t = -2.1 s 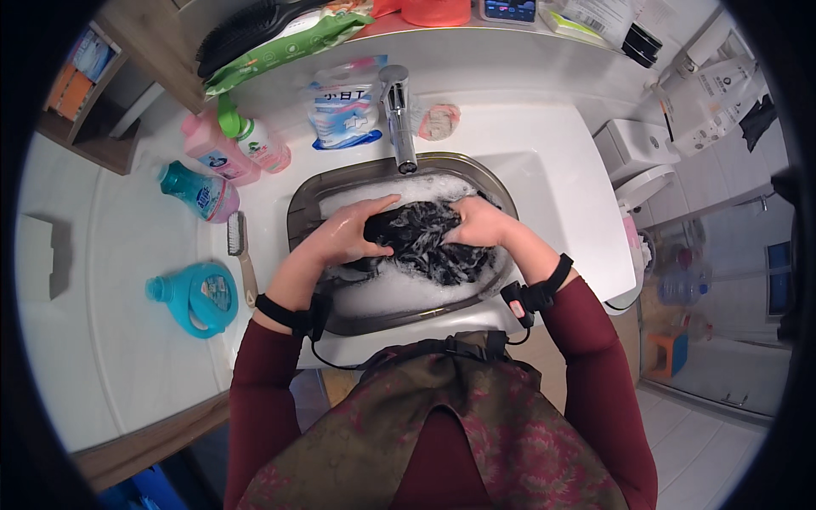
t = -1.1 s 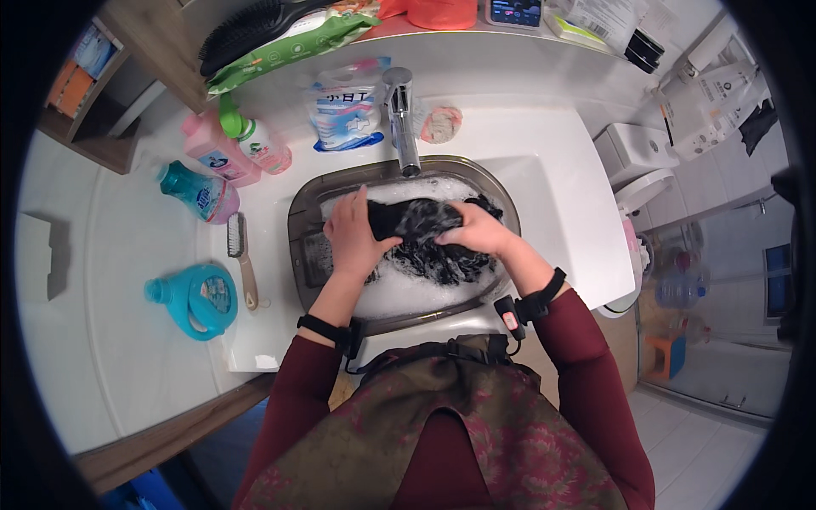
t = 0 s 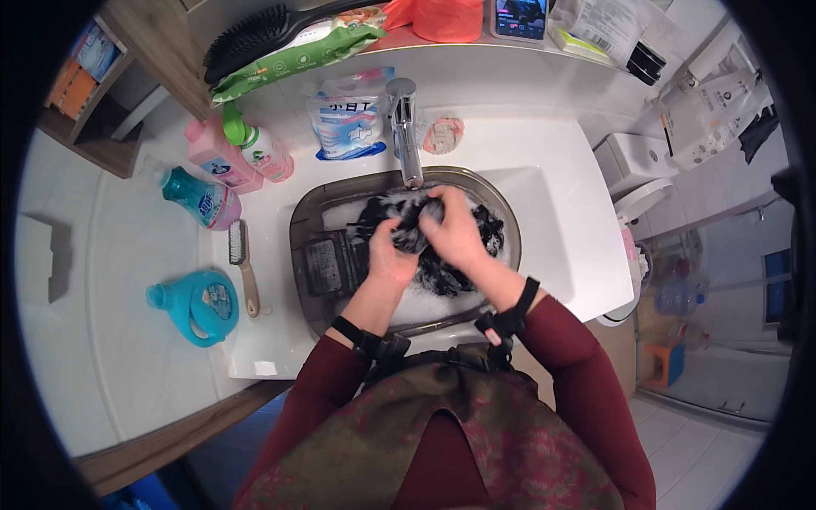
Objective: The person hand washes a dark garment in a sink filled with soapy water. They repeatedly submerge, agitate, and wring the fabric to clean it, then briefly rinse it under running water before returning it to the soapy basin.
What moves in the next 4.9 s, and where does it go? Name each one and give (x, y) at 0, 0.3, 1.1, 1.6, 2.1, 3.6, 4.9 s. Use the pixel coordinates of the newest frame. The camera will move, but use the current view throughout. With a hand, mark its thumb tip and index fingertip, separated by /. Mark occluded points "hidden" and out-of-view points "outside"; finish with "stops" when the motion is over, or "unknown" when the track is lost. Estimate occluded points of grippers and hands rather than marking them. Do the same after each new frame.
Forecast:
black garment: (431, 240) (436, 243) (437, 247) (438, 243) (447, 235) (431, 229) (445, 243)
left hand: (394, 215)/(409, 206) (409, 225)/(422, 218) (407, 226)/(418, 222) (413, 220)/(424, 219) (410, 223)/(420, 220) (416, 240)/(402, 204) (441, 231)/(427, 194)
right hand: (419, 223)/(429, 201) (428, 205)/(443, 198) (423, 213)/(427, 210) (437, 201)/(442, 196) (412, 230)/(419, 226) (458, 210)/(464, 191) (458, 225)/(455, 227)

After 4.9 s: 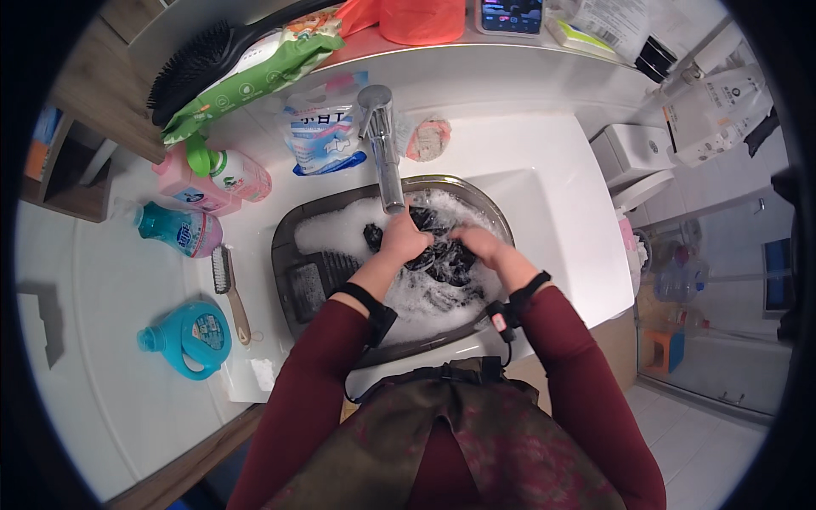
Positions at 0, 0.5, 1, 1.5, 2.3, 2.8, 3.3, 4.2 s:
black garment: (436, 252) (444, 262) (439, 257) (429, 250) (321, 287) (336, 285) (355, 278) (369, 280)
left hand: (431, 242)/(414, 202) (434, 311)/(437, 248) (426, 268)/(422, 260) (409, 265)/(412, 258) (265, 321)/(275, 291) (318, 307)/(308, 268) (339, 327)/(351, 261) (347, 301)/(363, 266)
right hand: (449, 233)/(446, 233) (454, 306)/(453, 266) (453, 250)/(448, 245) (456, 277)/(459, 217) (394, 272)/(392, 238) (361, 261)/(356, 256) (350, 332)/(356, 289) (367, 321)/(398, 260)

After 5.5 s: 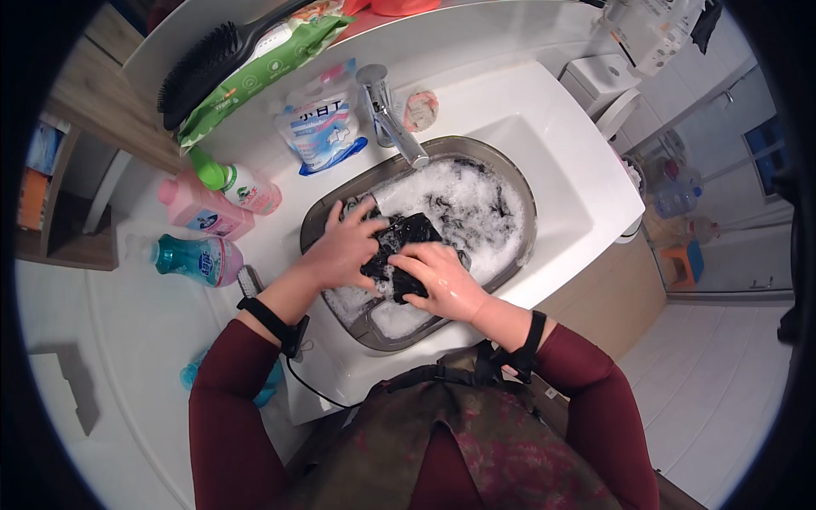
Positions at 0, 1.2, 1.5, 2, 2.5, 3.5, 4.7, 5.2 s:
black garment: (398, 251) (400, 249) (387, 264) (422, 235) (395, 254) (413, 237) (406, 241) (394, 252)
left hand: (373, 294)/(367, 259) (382, 291)/(378, 234) (381, 308)/(375, 244) (419, 241)/(406, 203) (382, 299)/(380, 246) (412, 243)/(401, 210) (395, 238)/(397, 209) (380, 294)/(366, 238)
right hand: (412, 298)/(396, 254) (419, 287)/(417, 245) (417, 312)/(409, 281) (441, 244)/(440, 207) (419, 278)/(425, 231) (420, 232)/(429, 202) (412, 224)/(427, 199) (425, 268)/(428, 229)

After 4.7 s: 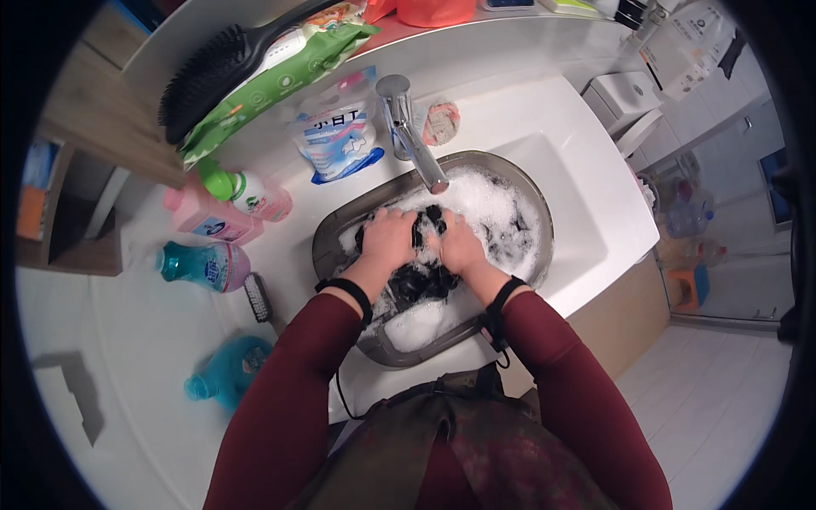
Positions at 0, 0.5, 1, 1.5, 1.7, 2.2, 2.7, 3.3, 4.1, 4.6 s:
black garment: (418, 255) (406, 269) (412, 274) (430, 253) (412, 261) (417, 266) (441, 255) (407, 263) (423, 251) (417, 299)
left hand: (407, 252)/(411, 223) (390, 311)/(379, 256) (421, 303)/(426, 263) (413, 260)/(418, 219) (411, 300)/(408, 251) (417, 292)/(426, 248) (437, 254)/(434, 216) (402, 311)/(409, 277) (405, 279)/(420, 230) (404, 316)/(418, 280)
right hand: (426, 238)/(442, 213) (437, 286)/(442, 247) (430, 304)/(451, 260) (431, 219)/(440, 218) (423, 265)/(451, 229) (433, 299)/(450, 259) (451, 227)/(456, 221) (417, 321)/(423, 281) (428, 277)/(441, 233) (435, 331)/(431, 301)

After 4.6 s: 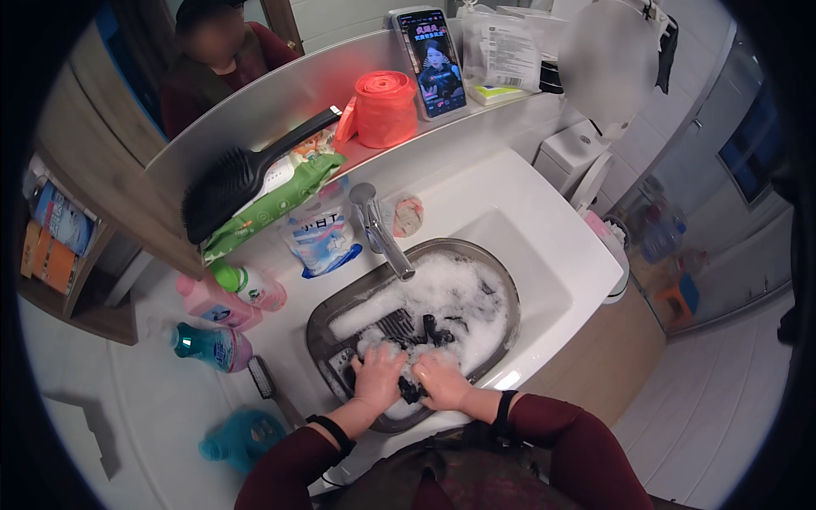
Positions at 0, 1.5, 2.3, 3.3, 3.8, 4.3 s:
black garment: (404, 372) (389, 371) (394, 340) (374, 341) (382, 349) (421, 318)
left hand: (394, 388)/(403, 356) (382, 393)/(388, 348) (381, 358)/(370, 319) (367, 369)/(342, 333) (376, 373)/(345, 337) (434, 331)/(391, 314)
right hand: (425, 398)/(417, 373) (403, 391)/(389, 349) (419, 355)/(412, 322) (510, 302)/(498, 294) (488, 312)/(483, 312) (502, 351)/(492, 348)

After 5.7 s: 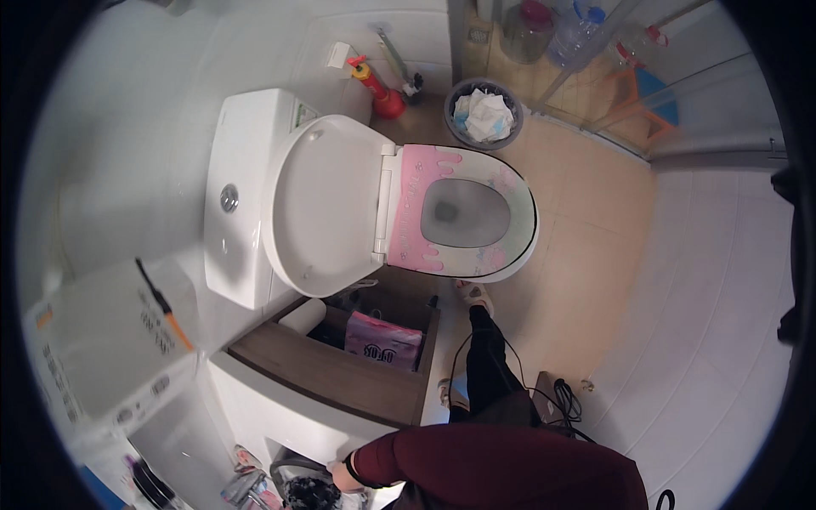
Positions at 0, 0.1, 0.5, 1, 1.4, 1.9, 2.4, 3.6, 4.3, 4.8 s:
black garment: (310, 493) (313, 493) (312, 492) (323, 501) (323, 507) (321, 505) (328, 494) (322, 498) (328, 482) (319, 471)
left hand: outside/(281, 504) outside/(286, 504) outside/(298, 505) outside/(311, 508) outside (333, 503)/(310, 503) (334, 498)/(324, 496) outside/(312, 501) (335, 490)/(317, 483) (313, 475)/(286, 466)
right hand: (359, 489)/(356, 485) (363, 483)/(359, 480) (374, 461)/(366, 455) (348, 471)/(339, 459) (302, 496)/(309, 483) (338, 503)/(319, 507) (353, 499)/(332, 490) (329, 492)/(314, 475) (340, 477)/(319, 465) (306, 464)/(304, 446)

